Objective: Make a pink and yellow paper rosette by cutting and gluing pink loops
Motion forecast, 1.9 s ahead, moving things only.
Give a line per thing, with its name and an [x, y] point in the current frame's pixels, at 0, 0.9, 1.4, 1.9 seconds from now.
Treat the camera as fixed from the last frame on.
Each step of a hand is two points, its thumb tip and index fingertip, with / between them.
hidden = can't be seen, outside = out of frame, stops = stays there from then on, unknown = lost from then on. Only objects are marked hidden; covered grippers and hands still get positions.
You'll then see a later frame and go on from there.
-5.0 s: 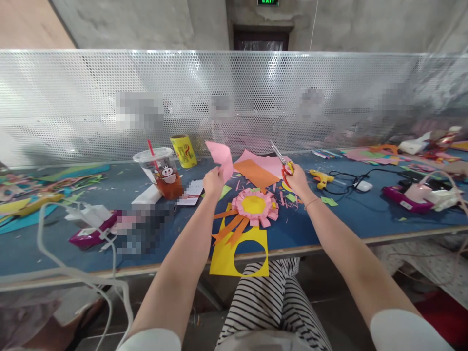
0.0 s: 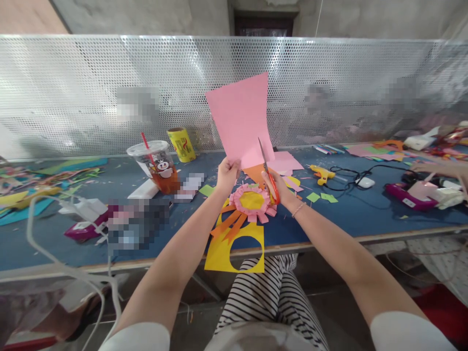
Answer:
large pink paper sheet: [242, 120] [257, 121] [253, 129] [251, 138]
left hand: [241, 161]/[237, 165] [247, 160]/[247, 161] [246, 165]/[241, 169] [246, 170]/[242, 174]

